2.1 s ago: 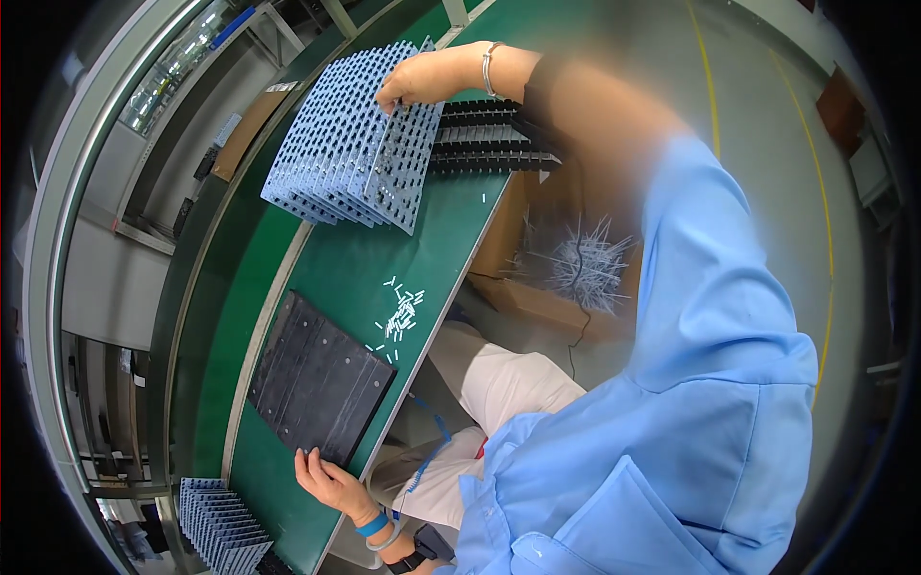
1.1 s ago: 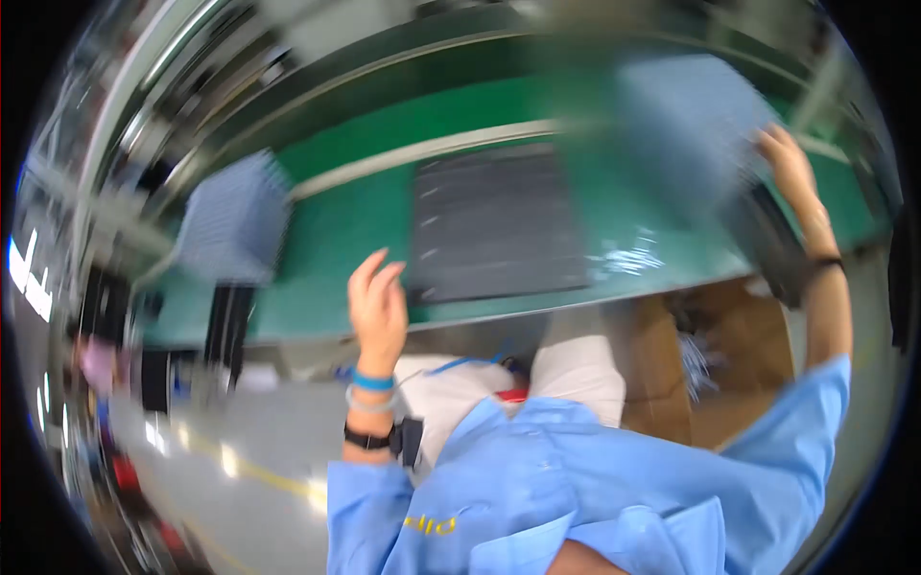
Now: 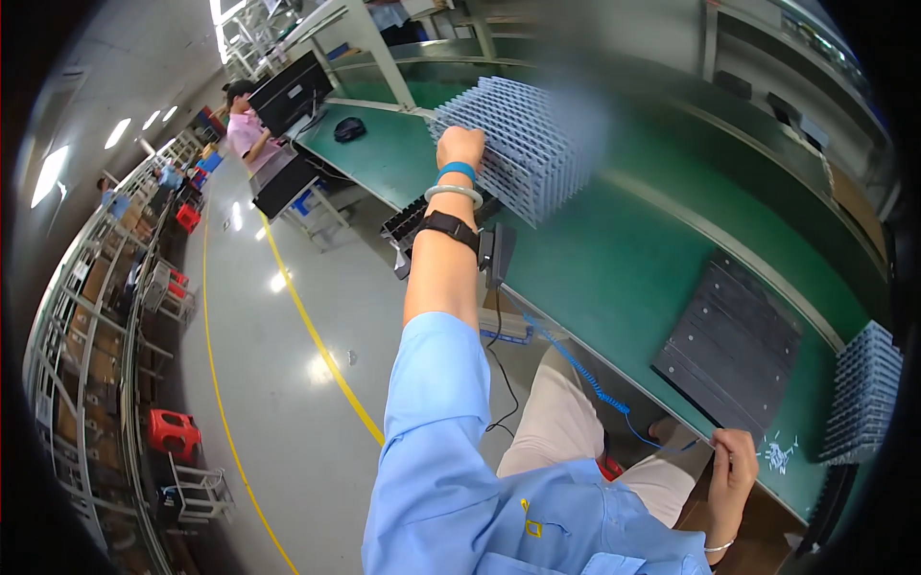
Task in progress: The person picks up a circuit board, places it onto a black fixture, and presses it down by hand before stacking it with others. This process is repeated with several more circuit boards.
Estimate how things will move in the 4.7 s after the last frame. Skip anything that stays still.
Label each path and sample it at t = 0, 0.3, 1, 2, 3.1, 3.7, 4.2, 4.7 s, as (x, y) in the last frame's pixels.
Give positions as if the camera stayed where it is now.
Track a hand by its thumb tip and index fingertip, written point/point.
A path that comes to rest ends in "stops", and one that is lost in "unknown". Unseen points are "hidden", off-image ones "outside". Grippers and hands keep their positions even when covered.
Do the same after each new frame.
light blue keyboard circuit board: (486, 175) (468, 167) (694, 403) (740, 369) (737, 369) (727, 353) (707, 326) (683, 244)
thin circuit board edge strip: hidden hidden hidden hidden hidden hidden (700, 395) (801, 448)
left hand: (478, 133)/(473, 150) (430, 118)/(429, 133) (656, 400)/(657, 385) (668, 312)/(673, 284) (650, 299)/(656, 279) (658, 294)/(659, 287) (632, 266)/(637, 260) (585, 247)/(592, 239)
right hand: (723, 445)/(721, 437) (720, 436)/(718, 429) (772, 441)/(786, 405) (791, 436)/(802, 417) (774, 429)/(777, 417) (770, 412)/(781, 413) (762, 428)/(769, 420) (819, 513)/(819, 510)

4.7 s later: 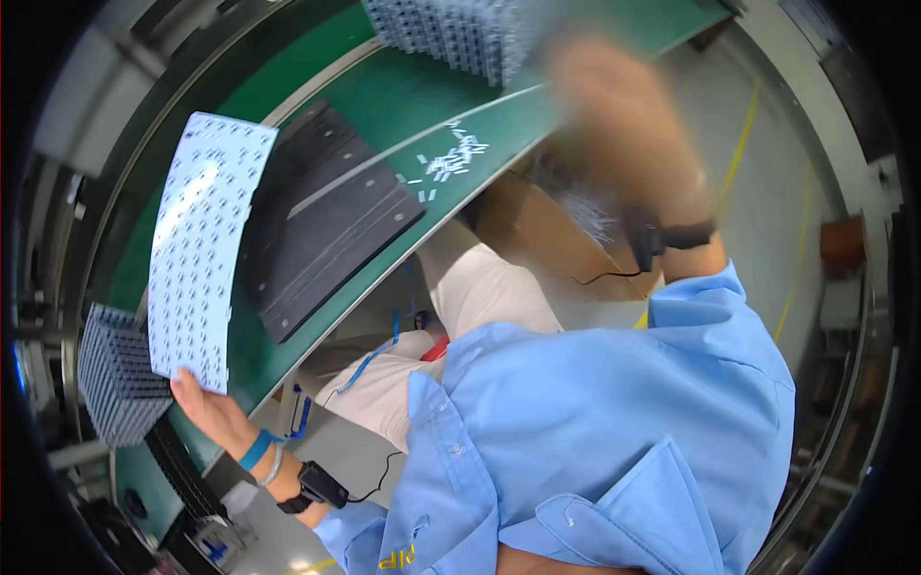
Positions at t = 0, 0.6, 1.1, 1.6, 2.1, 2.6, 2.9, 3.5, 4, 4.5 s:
light blue keyboard circuit board: (199, 244) (271, 211) (267, 227) (272, 228) (274, 225) (263, 193) (216, 196) (175, 237) (186, 181) (203, 164)
left hand: (182, 369)/(180, 353) (184, 342)/(180, 329) (189, 338)/(183, 331) (196, 335)/(193, 327) (213, 298)/(214, 295) (190, 285)/(198, 279) (157, 314)/(161, 297) (161, 371)/(162, 350) (181, 347)/(183, 313) (201, 322)/(207, 288)
right hand: (571, 86)/(567, 85) (686, 129)/(683, 105) (373, 121)/(383, 103) (381, 118)/(390, 103) (362, 133)/(378, 119) (380, 82)/(388, 68) (321, 135)/(313, 109) (390, 187)/(390, 174) (234, 333)/(244, 334) (250, 332)/(258, 330)

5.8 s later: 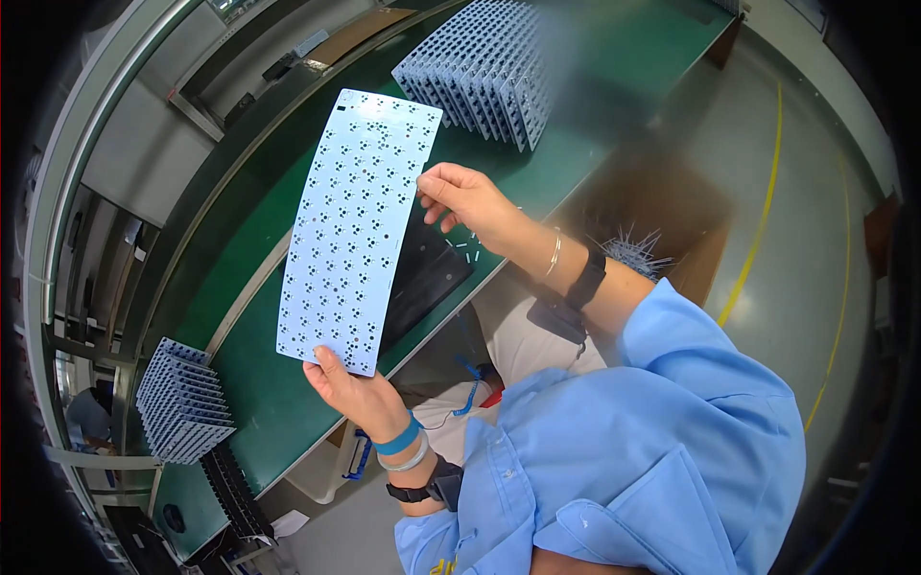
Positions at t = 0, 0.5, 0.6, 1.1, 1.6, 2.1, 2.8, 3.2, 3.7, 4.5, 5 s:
light blue keyboard circuit board: (357, 223) (412, 230) (444, 217) (565, 49) (561, 103) (537, 96) (537, 96) (537, 96) hidden hidden hidden
light blue keyboard circuit board: hidden hidden hidden hidden hidden hidden (197, 439) (197, 436) (179, 461) (404, 363) (340, 297)
left hand: (315, 354)/(318, 339) (427, 348)/(411, 346) (463, 343)/(453, 337) (403, 325)/(396, 306) (360, 340)/(349, 324) (361, 347)/(352, 331) (157, 450)/(171, 454) (162, 432)/(176, 439) (145, 471)/(158, 479) (342, 414)/(328, 401) (236, 390)/(207, 357)
right hand: (421, 178)/(418, 194) (440, 128)/(426, 161) (439, 127)/(433, 148) (591, 20)/(582, 16) (563, 72)/(549, 69) (533, 76)/(525, 72) (512, 183)/(491, 183) (490, 245)/(470, 246) (472, 260)/(460, 264) (467, 238)/(440, 218) (427, 211)/(420, 199)

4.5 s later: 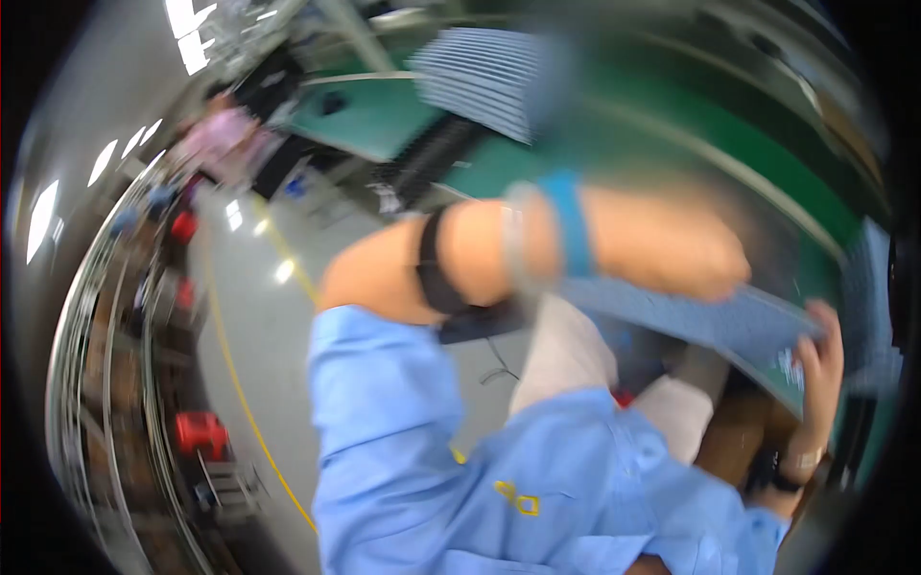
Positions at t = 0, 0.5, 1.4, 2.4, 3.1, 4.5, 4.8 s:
light blue keyboard circuit board: (698, 319) (735, 239) (735, 220) (725, 221) (729, 230) (702, 175) (632, 133)
left hand: (718, 299)/(714, 277) (625, 152)/(630, 110) (617, 150)/(616, 141) (637, 159)/(636, 152) (648, 165)/(641, 164) (565, 93)/(574, 97) (502, 99)/(504, 97)
right hand: (803, 343)/(809, 313) (827, 307)/(829, 297) (830, 285)/(828, 281) (833, 291)/(833, 291) (818, 263)/(813, 262) (790, 232)/(789, 220) (721, 220)/(728, 202)

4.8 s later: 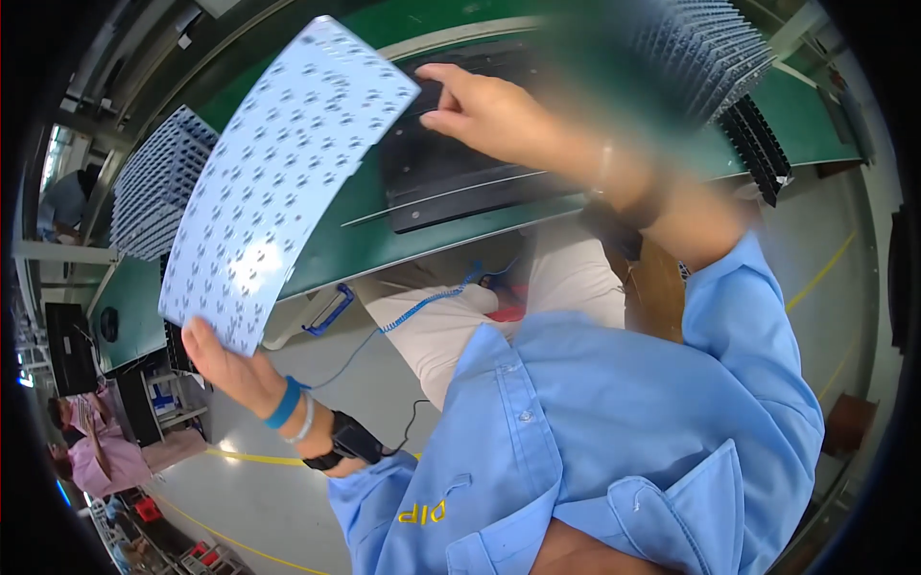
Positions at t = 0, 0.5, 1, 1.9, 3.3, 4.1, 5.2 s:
light blue keyboard circuit board: (273, 180) (239, 204) (285, 120) (408, 174) (439, 123) (233, 256) outside
left hand: (196, 321)/(197, 302) (210, 355)/(210, 337) (212, 290)/(215, 271) (244, 270)/(247, 261) (294, 184)/(284, 187) (220, 413)/(218, 399) (453, 539)/(455, 563)
right hand: (432, 122)/(427, 85) (400, 85)/(406, 80) (863, 192)/(864, 175) (758, 101)/(749, 60) (699, 63)/(691, 41) (336, 263)/(336, 243) unknown

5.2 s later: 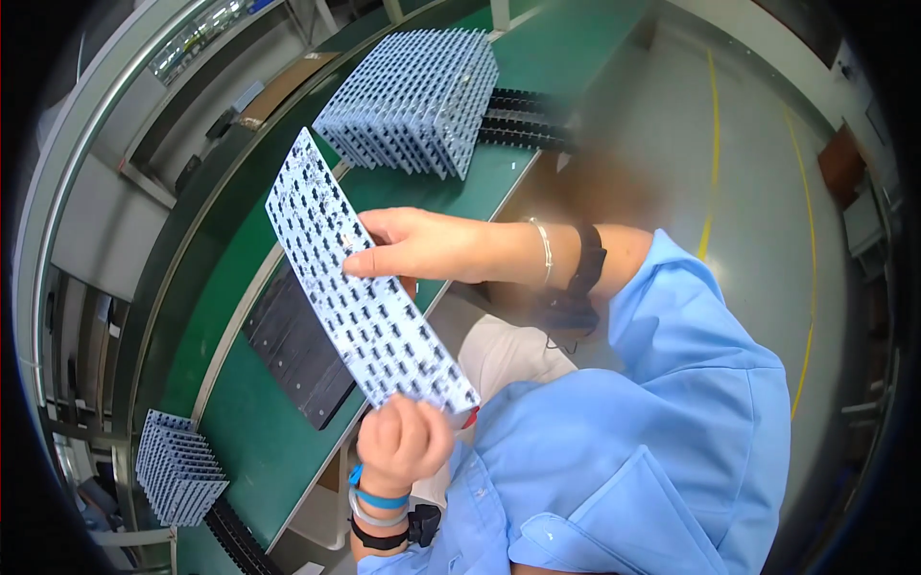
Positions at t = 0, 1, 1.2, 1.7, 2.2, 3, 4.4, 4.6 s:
light blue keyboard circuit board: (360, 280) (477, 126) (475, 128) (475, 122) (475, 122) (475, 122) hidden hidden
light blue keyboard circuit board: hidden hidden hidden hidden (151, 471) (174, 490) (263, 358) (221, 426)
left hand: (424, 409)/(424, 403) (321, 379)/(316, 370) (320, 382)/(315, 373) (323, 379)/(318, 369) (197, 496)/(184, 486) (136, 487)/(150, 498) (208, 425)/(202, 415) (194, 496)/(189, 490)
right hand: (352, 267)/(334, 261) (486, 94)/(474, 95) (487, 95)/(475, 96) (486, 90)/(477, 87) (489, 138)/(475, 136) (376, 348)/(362, 351) (338, 290)/(335, 285) (334, 319)/(331, 311)

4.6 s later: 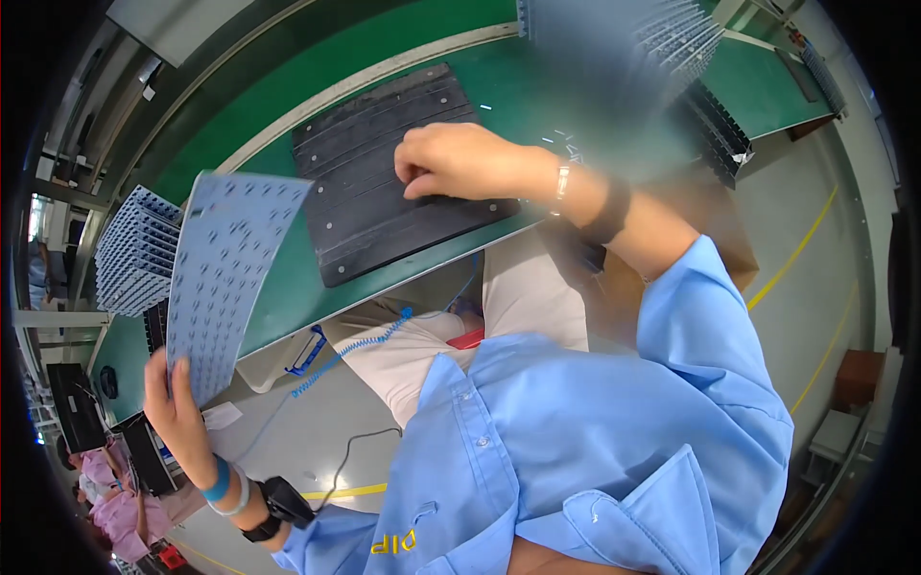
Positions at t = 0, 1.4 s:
light blue keyboard circuit board: (223, 273) (386, 183)
left hand: (179, 365)/(174, 356) (249, 263)/(227, 235)
right hand: (409, 191)/(409, 177) (505, 142)/(492, 136)

